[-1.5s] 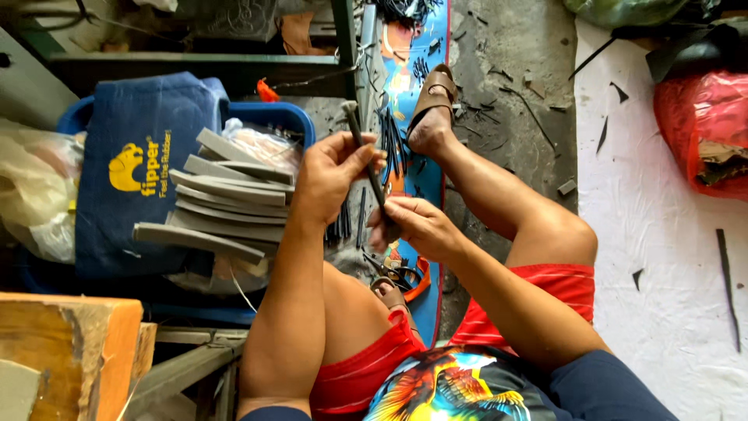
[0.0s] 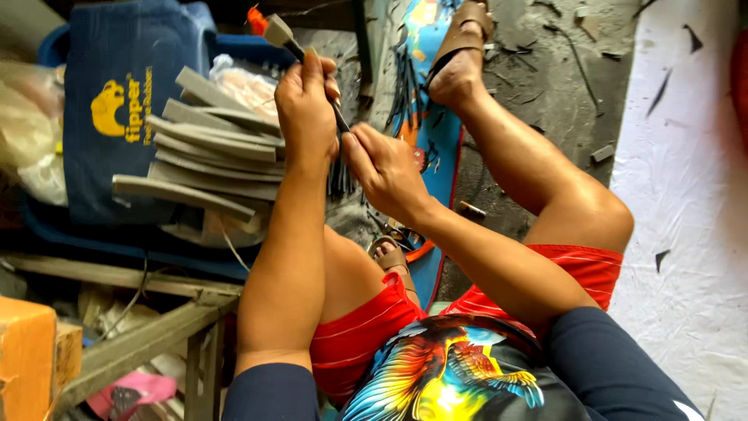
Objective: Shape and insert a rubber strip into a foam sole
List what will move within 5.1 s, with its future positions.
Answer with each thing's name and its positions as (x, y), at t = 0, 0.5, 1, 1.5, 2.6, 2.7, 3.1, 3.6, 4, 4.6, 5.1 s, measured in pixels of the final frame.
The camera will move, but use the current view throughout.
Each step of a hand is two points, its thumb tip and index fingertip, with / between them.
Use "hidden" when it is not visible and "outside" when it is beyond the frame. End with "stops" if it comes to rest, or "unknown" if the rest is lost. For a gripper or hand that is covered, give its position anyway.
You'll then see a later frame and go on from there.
black rubber strip with grey foam insert: (318, 84) (266, 98) (307, 72) (263, 69) (255, 66) (254, 67) (268, 73) (281, 75) (288, 65) (314, 69) (266, 81)
black-handled scissors: (394, 230) (394, 230) (394, 230) (386, 228) (405, 209) (398, 199) (373, 152) (371, 143) (400, 194) (401, 228) (401, 228)
left hand: (308, 51)/(333, 68) (221, 53)/(261, 60) (303, 63)/(316, 63) (306, 61)/(309, 76) (304, 59)/(301, 73) (305, 59)/(303, 72) (308, 56)/(313, 69) (328, 58)/(329, 70) (334, 59)/(317, 57) (314, 56)/(331, 66) (240, 52)/(281, 65)
right hand: (345, 136)/(359, 166) (364, 206)/(369, 197) (352, 131)/(349, 137) (408, 235)/(408, 236) (403, 231)/(409, 225) (389, 224)/(396, 217) (354, 157)/(357, 167) (353, 145)/(369, 169) (399, 216)/(413, 207) (352, 120)/(351, 150) (348, 229)/(354, 239)

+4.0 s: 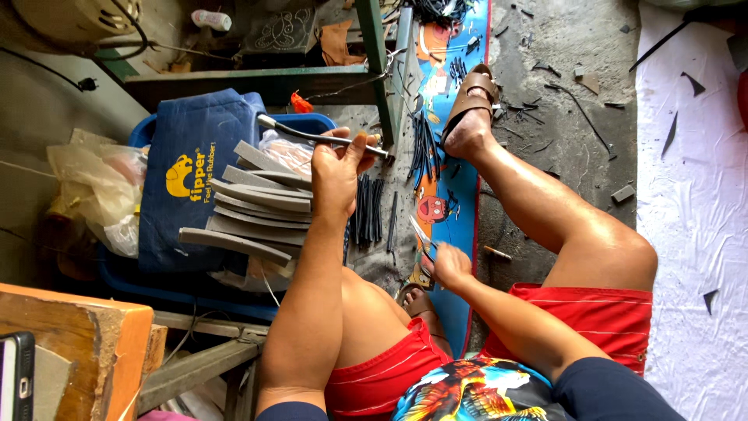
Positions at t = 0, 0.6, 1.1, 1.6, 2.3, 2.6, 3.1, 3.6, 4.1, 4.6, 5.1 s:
black rubber strip with grey foam insert: (324, 138) (344, 140) (306, 151) (326, 139) (300, 152) (303, 153) (315, 150) (323, 168) (326, 134) (329, 151) (325, 146)
black-handled scissors: (425, 243) (427, 272) stops
left hand: (360, 131)/(347, 131) (344, 130)/(358, 136) (287, 131)/(318, 138) (309, 125)/(333, 137) (280, 134)/(296, 141) (285, 136)/(305, 134) (289, 128)/(311, 123) (290, 128)/(310, 128) (324, 128)/(331, 123) (318, 130)/(333, 121) (311, 130)/(332, 126)
right hand: (426, 265)/(439, 256) (377, 177)/(376, 202) (376, 272)/(382, 280) (350, 185)/(362, 203) (333, 202)/(344, 199) (341, 225)/(350, 233) (359, 196)/(370, 208) (364, 216)/(374, 224) (438, 268)/(447, 253) (446, 273)/(448, 266) (436, 282)/(446, 267)

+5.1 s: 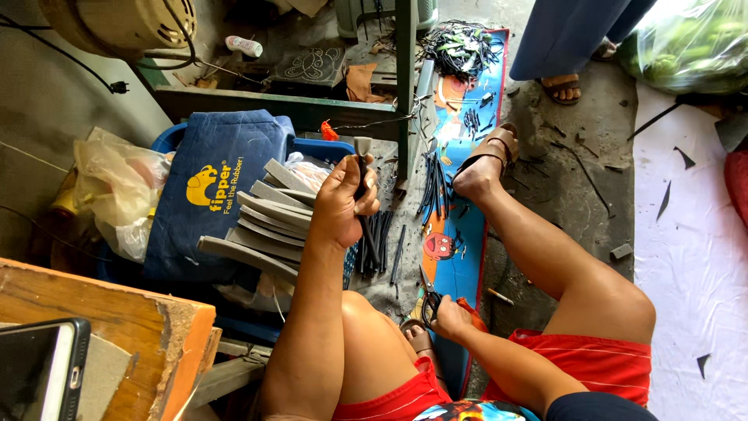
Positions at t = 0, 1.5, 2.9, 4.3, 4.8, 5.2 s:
black rubber strip with grey foam insert: (361, 175) (403, 192) (395, 182) (397, 189) stops
black-handled scissors: (430, 303) (430, 303) (430, 303) (426, 230) (429, 230) (437, 234)
left hand: (351, 159)/(370, 157) (411, 187)/(414, 194) (403, 181)/(409, 178) (400, 190)/(403, 194) stops
right hand: (435, 322)/(445, 308) (424, 196)/(416, 198) (432, 274)/(433, 271) (410, 246)/(428, 240) (411, 247)/(432, 245) (418, 241)/(438, 252)

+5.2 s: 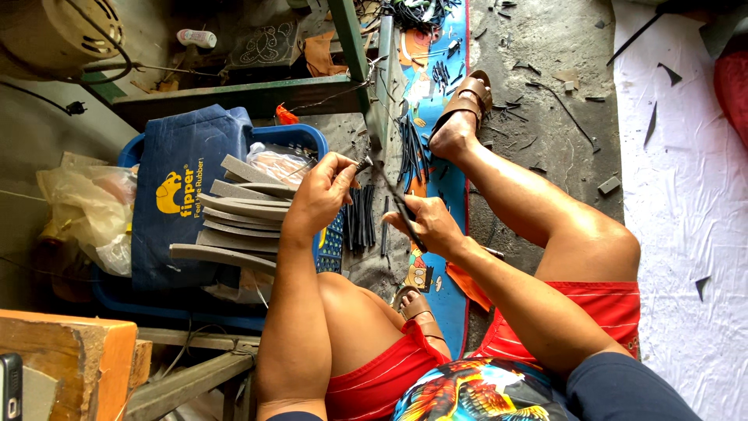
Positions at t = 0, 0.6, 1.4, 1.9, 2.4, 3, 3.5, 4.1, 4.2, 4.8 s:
black rubber strip with grey foam insert: (354, 171) (372, 183) (312, 154) (301, 174) (318, 160) (338, 170) (336, 183) (397, 191) (409, 193) (365, 193)
black-handled scissors: (400, 206) (419, 279) stops
left hand: (352, 167)/(358, 168) (378, 188)/(375, 166) (300, 128)/(321, 144) (253, 142)/(283, 147) (285, 131)/(290, 121) (284, 139)/(290, 146) (279, 140)/(290, 150) (277, 148)/(284, 147) (315, 138)/(329, 142) (328, 140)/(332, 140)
right hand: (385, 216)/(409, 223) (408, 183)/(391, 190) (336, 185)/(341, 208) (364, 260)/(375, 270) (365, 194)/(361, 204) (388, 192)/(385, 204) (392, 222)/(395, 234) (429, 240)/(426, 247) (434, 228)/(428, 230) (399, 231)/(395, 235)

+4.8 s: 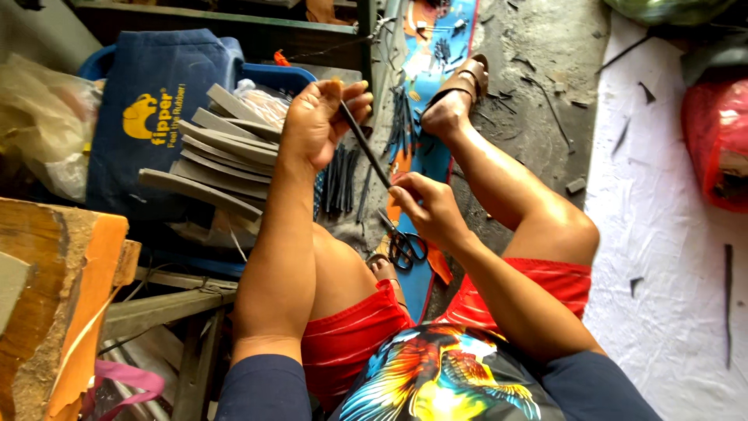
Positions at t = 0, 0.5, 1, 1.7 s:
left hand: (337, 83)/(340, 85) (336, 88)/(343, 86) (318, 90)/(313, 98) (330, 90)/(327, 109)
right hand: (395, 189)/(389, 193) (393, 192)/(396, 188) (408, 176)/(412, 190) (416, 206)/(424, 216)

